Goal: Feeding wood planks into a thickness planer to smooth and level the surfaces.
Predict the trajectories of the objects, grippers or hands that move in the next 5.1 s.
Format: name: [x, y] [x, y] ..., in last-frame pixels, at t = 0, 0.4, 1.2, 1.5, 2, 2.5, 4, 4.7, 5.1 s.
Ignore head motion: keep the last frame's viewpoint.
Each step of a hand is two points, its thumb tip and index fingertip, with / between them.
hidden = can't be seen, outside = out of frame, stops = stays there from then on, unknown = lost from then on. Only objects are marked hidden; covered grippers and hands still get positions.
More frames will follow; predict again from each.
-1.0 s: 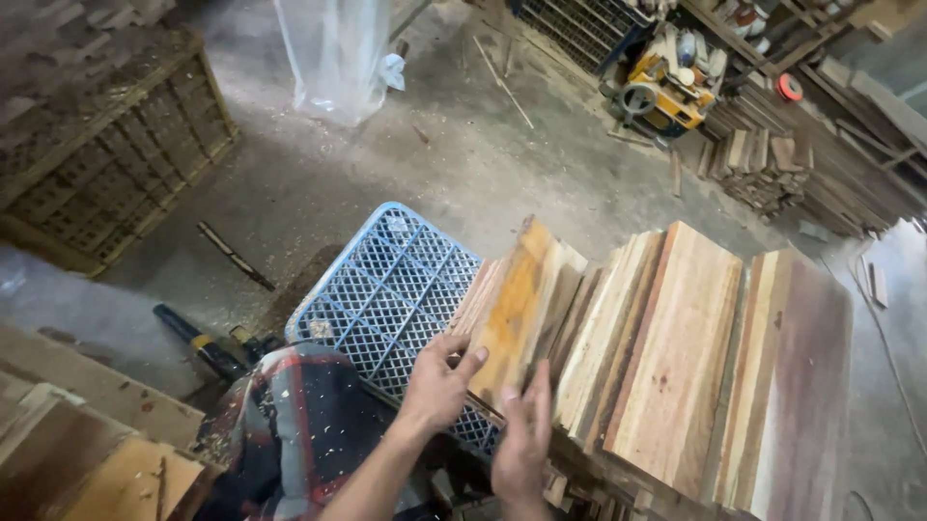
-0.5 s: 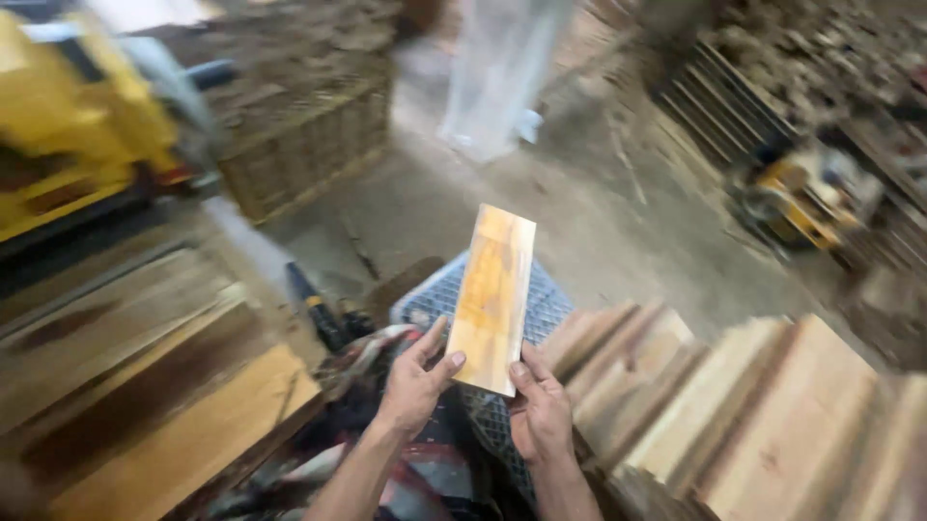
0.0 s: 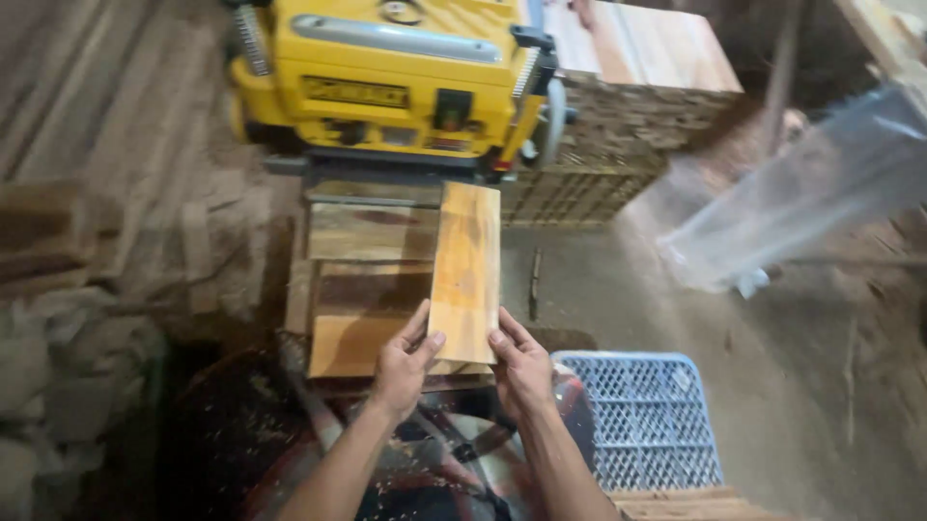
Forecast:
orange-stained wood plank: [466, 272] [394, 255] [388, 221] [389, 190] [386, 177] [385, 176] [388, 160] stops
left hand: [443, 336]/[426, 303] [397, 331]/[364, 296] [394, 297]/[364, 254] [388, 249]/[362, 211] [381, 229]/[347, 188] [383, 219]/[354, 189] [397, 224]/[367, 184] [400, 191]/[369, 163] [404, 194]/[371, 169]
right hand: [491, 335]/[500, 312] [410, 316]/[431, 282] [400, 289]/[421, 253] [390, 243]/[411, 214] [397, 225]/[436, 190] [400, 212]/[432, 193] [405, 166]/[430, 179] [409, 176]/[432, 187] [424, 179]/[434, 184]

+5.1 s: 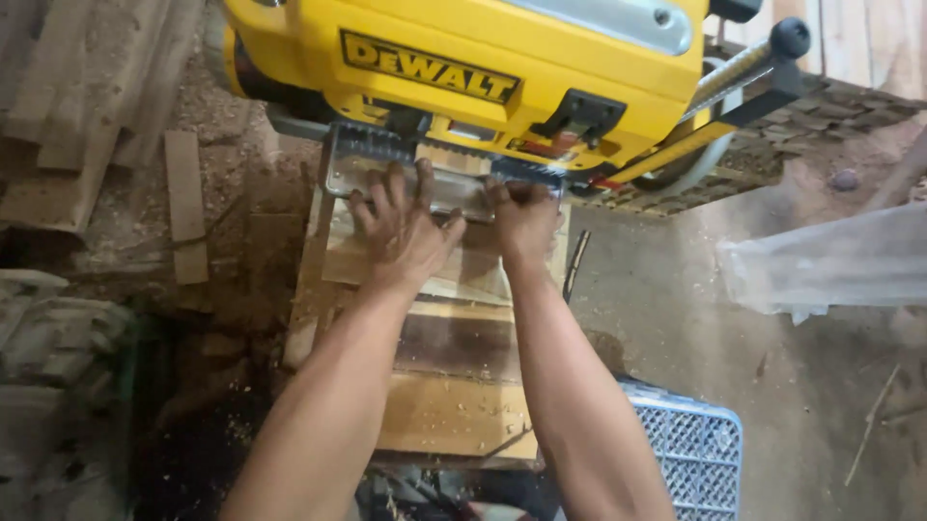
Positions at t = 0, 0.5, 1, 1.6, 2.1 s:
left hand: [464, 213]/[423, 165] [496, 224]/[441, 167] [500, 224]/[447, 166] [488, 222]/[445, 162] [483, 225]/[448, 162]
right hand: [491, 184]/[502, 189] [725, 159]/[735, 162] [696, 155]/[704, 144] [690, 175]/[692, 155] [685, 173]/[689, 162]

